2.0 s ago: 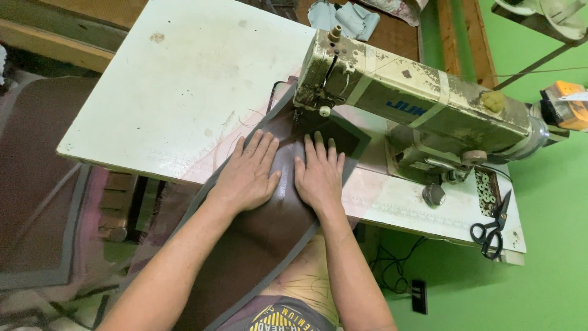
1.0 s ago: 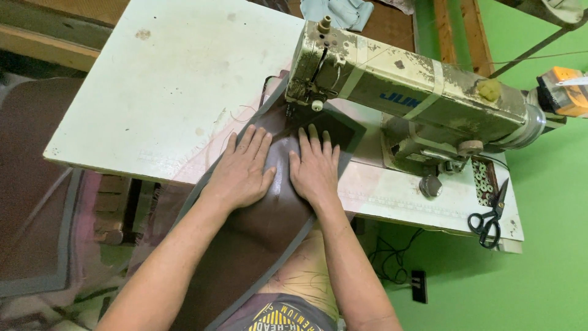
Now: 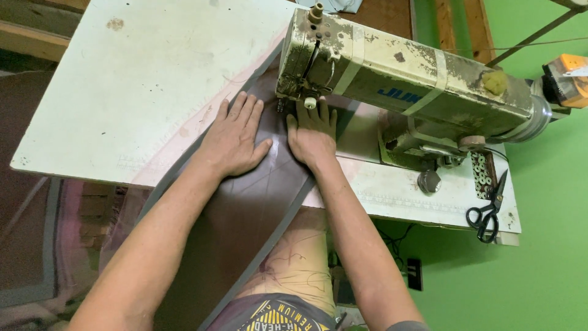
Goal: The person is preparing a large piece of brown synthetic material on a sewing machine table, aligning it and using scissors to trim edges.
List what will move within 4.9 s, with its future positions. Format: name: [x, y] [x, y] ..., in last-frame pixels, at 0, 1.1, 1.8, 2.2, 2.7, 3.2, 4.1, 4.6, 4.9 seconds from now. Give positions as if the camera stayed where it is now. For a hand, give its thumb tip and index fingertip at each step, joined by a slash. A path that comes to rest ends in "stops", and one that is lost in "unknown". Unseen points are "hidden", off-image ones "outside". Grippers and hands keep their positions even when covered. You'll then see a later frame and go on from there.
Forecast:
brown synthetic leather panel with grey foam edges: [243, 188] [235, 165] [237, 161] [232, 165] [231, 167] [229, 165] [232, 165] [228, 162] [223, 161]
left hand: [273, 144]/[260, 105] [263, 102]/[270, 75] [280, 166]/[257, 115] [277, 163]/[251, 118] [274, 165]/[256, 121] [265, 161]/[256, 121] [263, 163]/[265, 136] [262, 162]/[266, 131] [263, 156]/[267, 125]
right hand: [287, 116]/[298, 103] [303, 104]/[314, 104] [415, 175]/[437, 167] [418, 178]/[431, 174] [300, 140]/[288, 124] [290, 150]/[277, 138] [300, 185]/[297, 163] [295, 178]/[293, 155] [295, 170]/[292, 150]

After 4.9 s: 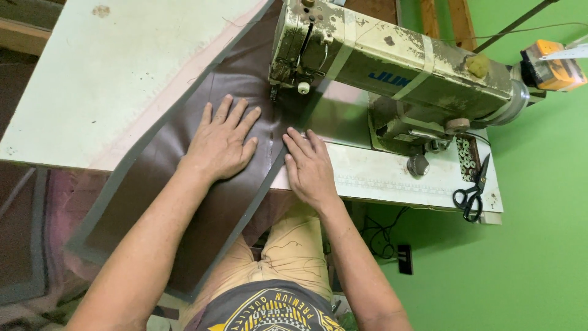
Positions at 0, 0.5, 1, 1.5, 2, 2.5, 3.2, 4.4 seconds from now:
brown synthetic leather panel with grey foam edges: [216, 149] [208, 136] [207, 125] [211, 111] [214, 96] [218, 85] [214, 80] [209, 84]
left hand: [256, 143]/[259, 112] [256, 125]/[255, 100] [259, 135]/[252, 101] [260, 117]/[256, 87] [261, 101]/[257, 73] [263, 81]/[259, 55] [261, 122]/[250, 87] [272, 132]/[264, 99]
right hand: [288, 157]/[284, 137] [288, 142]/[283, 124] [279, 117]/[281, 115] [288, 110]/[287, 92] [293, 100]/[296, 97] [294, 96]/[310, 112] [294, 102]/[304, 112] [282, 157]/[281, 134]

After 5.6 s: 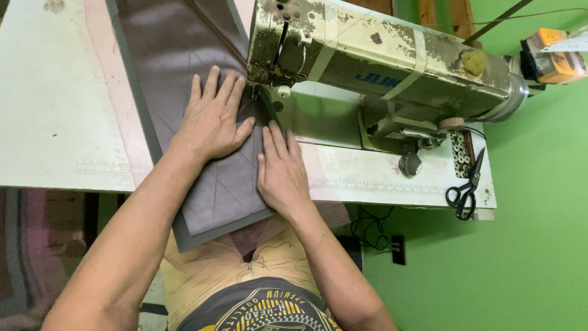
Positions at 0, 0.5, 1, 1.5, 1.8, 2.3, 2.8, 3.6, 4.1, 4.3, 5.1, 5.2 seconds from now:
left hand: [253, 123]/[242, 81] [231, 227]/[250, 207] [240, 224]/[255, 212] [232, 227]/[249, 218] [237, 227]/[250, 217] [233, 226]/[242, 221] [242, 227]/[243, 220] [232, 224]/[242, 222] [243, 227]/[243, 220] [243, 227]/[242, 221] [246, 230]/[242, 222] [253, 230]/[241, 218]
right hand: [260, 156]/[264, 129] [275, 209]/[275, 182] [400, 172]/[419, 161] [402, 170]/[419, 160] [292, 142]/[278, 124] [271, 132]/[255, 114] [263, 220]/[248, 202] [406, 168]/[417, 163] [280, 141]/[265, 123] [265, 127]/[253, 115] [274, 219]/[257, 209] [281, 201]/[275, 184]

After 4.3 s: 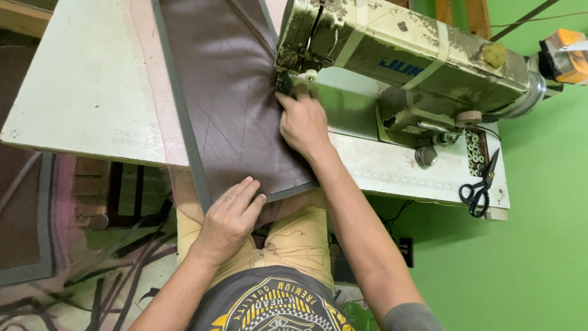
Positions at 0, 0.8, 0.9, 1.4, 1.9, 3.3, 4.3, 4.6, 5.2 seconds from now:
brown synthetic leather panel with grey foam edges: [222, 57] [225, 58] [225, 58] [227, 55] [226, 50] [238, 14] outside outside [213, 203]
left hand: [263, 202]/[262, 197] [266, 206]/[262, 198] [272, 206]/[262, 195] [265, 181]/[254, 139] [264, 171]/[253, 131] [264, 109]/[255, 71] [246, 58]/[256, 45] [244, 76]/[250, 58] [257, 110]/[259, 91]
right hand: [287, 113]/[275, 101] [293, 198]/[277, 187] [300, 182]/[294, 165] [297, 182]/[296, 165] [297, 173]/[295, 156] [298, 115]/[308, 127] [302, 86]/[309, 86] [301, 86]/[309, 94] [290, 106]/[291, 106]

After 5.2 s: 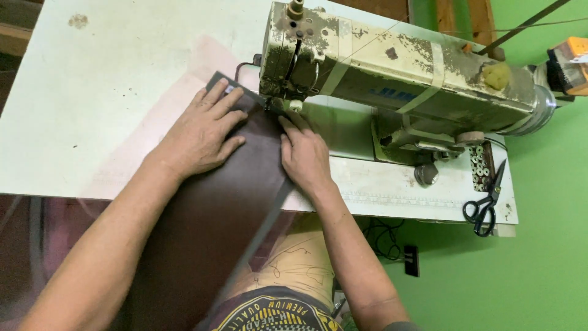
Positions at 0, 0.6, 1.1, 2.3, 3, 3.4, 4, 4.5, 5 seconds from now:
brown synthetic leather panel with grey foam edges: [200, 241] [206, 244] [206, 239] [200, 204] [192, 178] [192, 169] [195, 179] stops
left hand: [244, 140]/[245, 118] [251, 143]/[259, 116] [253, 147]/[255, 112] [260, 108]/[259, 75] [267, 158]/[253, 112] [269, 155]/[253, 110] [265, 166]/[241, 117] [261, 170]/[239, 117] [243, 166]/[239, 117]
right hand: [279, 133]/[281, 130] [281, 134]/[286, 140] [288, 135]/[293, 144] [290, 102]/[298, 112] [294, 99]/[300, 109] [379, 165]/[385, 151] [410, 170]/[429, 164] [275, 131]/[271, 123] [278, 181]/[259, 167]

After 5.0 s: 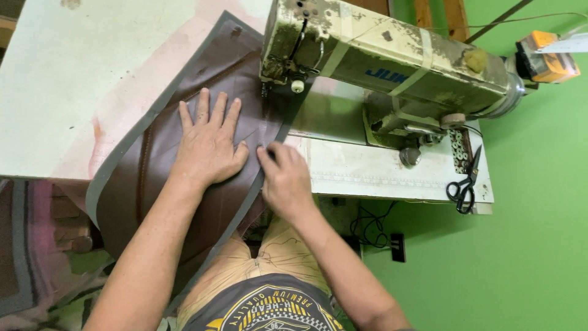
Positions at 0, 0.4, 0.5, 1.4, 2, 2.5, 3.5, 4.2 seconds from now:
brown synthetic leather panel with grey foam edges: [191, 165] [191, 164] [191, 165] [176, 153] [164, 125] [161, 118] [208, 117] [224, 130]
left hand: [243, 150]/[237, 103] [245, 150]/[251, 118] [246, 152]/[250, 119] [247, 129]/[250, 98] [251, 90]/[252, 62] [251, 76]/[252, 49] [256, 141]/[238, 97] [262, 142]/[258, 102]
right hand: [277, 165]/[257, 153] [282, 149]/[275, 129] [281, 148]/[277, 126] [274, 120]/[273, 120] [281, 93]/[279, 94] [285, 84]/[285, 91] [259, 225]/[267, 212] [299, 186]/[313, 150]

